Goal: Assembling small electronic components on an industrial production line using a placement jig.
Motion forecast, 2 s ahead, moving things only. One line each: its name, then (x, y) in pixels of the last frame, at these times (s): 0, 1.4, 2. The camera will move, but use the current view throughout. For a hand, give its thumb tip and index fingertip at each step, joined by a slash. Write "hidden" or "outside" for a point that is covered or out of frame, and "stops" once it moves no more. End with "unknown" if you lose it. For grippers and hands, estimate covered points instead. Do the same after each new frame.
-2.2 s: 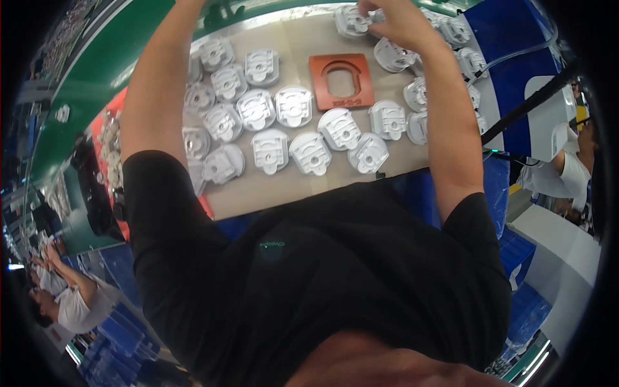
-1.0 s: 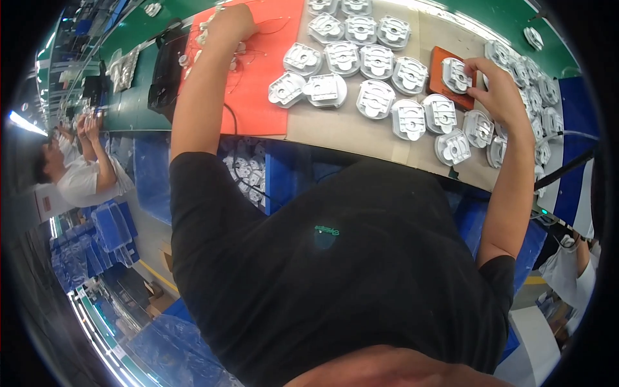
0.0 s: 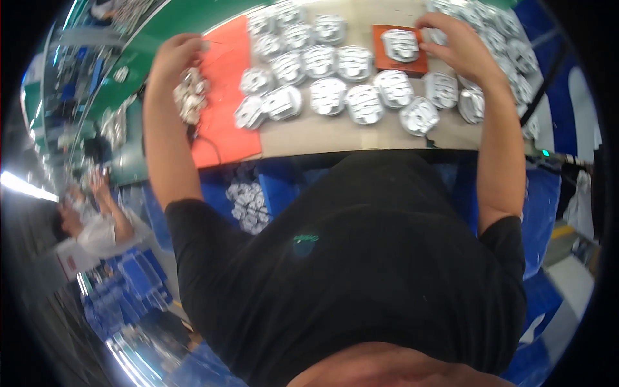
small round motor with wires: (203, 45) (402, 34) (400, 32)
left hand: (199, 41)/(200, 39) (398, 32)/(389, 24) (397, 30)/(392, 24)
right hand: (425, 44)/(419, 23) (413, 38)/(412, 15) (412, 41)/(408, 12)

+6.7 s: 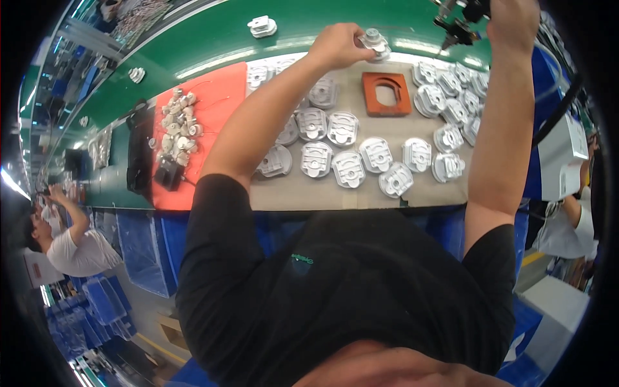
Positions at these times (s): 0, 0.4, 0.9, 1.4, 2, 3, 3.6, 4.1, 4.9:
white plastic housing: (375, 47) (203, 62) stops
white plastic housing: (261, 26) (261, 26) (247, 36) (389, 82) (378, 92) (388, 90) stops
small round motor with wires: (372, 36) (248, 53) stops
small round motor with wires: hidden hidden hidden hidden hidden (180, 83) (192, 85) (191, 99) (173, 114)
black suspended electric screwdriver: (469, 17) (438, 11) stops
left hand: (371, 55)/(360, 37) (316, 32)/(301, 11) (244, 30)/(239, 23) (389, 73)/(368, 67) (391, 82)/(376, 70) (182, 92)/(175, 86) (190, 84)/(193, 82) (181, 98)/(196, 91) (162, 114)/(181, 103)

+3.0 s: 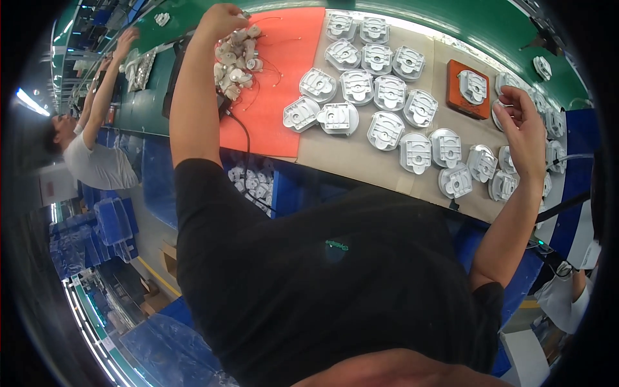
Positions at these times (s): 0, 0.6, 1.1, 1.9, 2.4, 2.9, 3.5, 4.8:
small round motor with wires: (241, 16) (258, 19) (254, 33) (232, 43) outside (471, 45) (460, 54) (476, 77)
left hand: (242, 26)/(235, 19) (255, 17)/(259, 16) (243, 29)/(261, 25) (219, 40)/(243, 33) outside (485, 58)/(468, 41) (469, 69)/(446, 47) (489, 91)/(485, 79)
right hand: (496, 102)/(502, 88) (491, 104)/(496, 89) (490, 103)/(494, 86) (271, 56)/(273, 56) (382, 13)/(389, 5) (495, 103)/(500, 95) (484, 83)/(481, 75) (477, 82)/(473, 69)

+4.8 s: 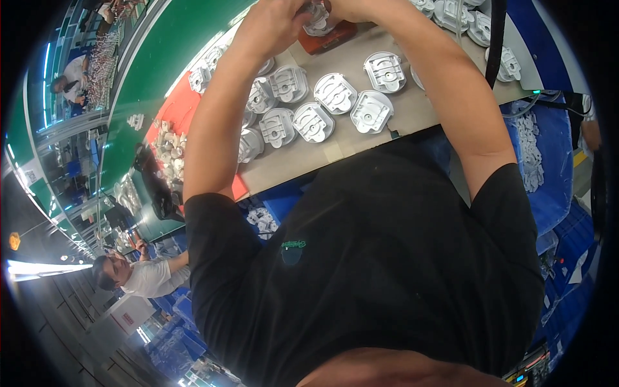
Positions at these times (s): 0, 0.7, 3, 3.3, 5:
small round motor with wires: (315, 11) (313, 14) (302, 15) stops
left hand: (323, 14)/(316, 7) (309, 11)/(303, 6) (324, 16)/(319, 5) (323, 15)/(317, 3) (326, 29)/(311, 11)

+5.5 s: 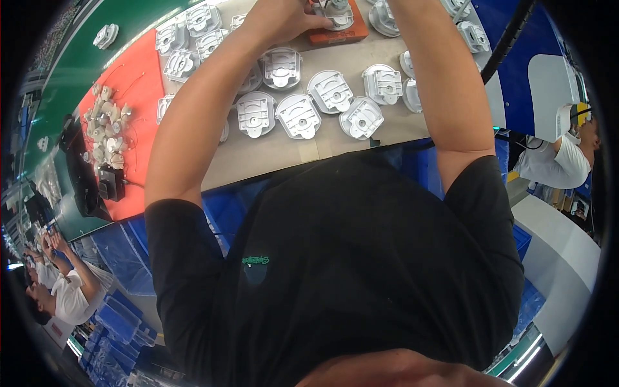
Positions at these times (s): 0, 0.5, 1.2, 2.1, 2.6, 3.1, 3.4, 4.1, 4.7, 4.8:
white plastic housing: (338, 17) (335, 15) (142, 8) stops
white plastic housing: (105, 36) (105, 36) (105, 36) outside (340, 11) stops
small round motor with wires: (338, 6) (338, 2) outside stops
small round motor with wires: hidden hidden hidden hidden hidden hidden hidden (110, 79) outside (320, 0)
left hand: (335, 24)/(324, 8) (329, 23)/(315, 3) outside outside (345, 8)/outside (295, 4)/(259, 5) (129, 83)/(117, 89) (118, 76)/(105, 70) outside outside

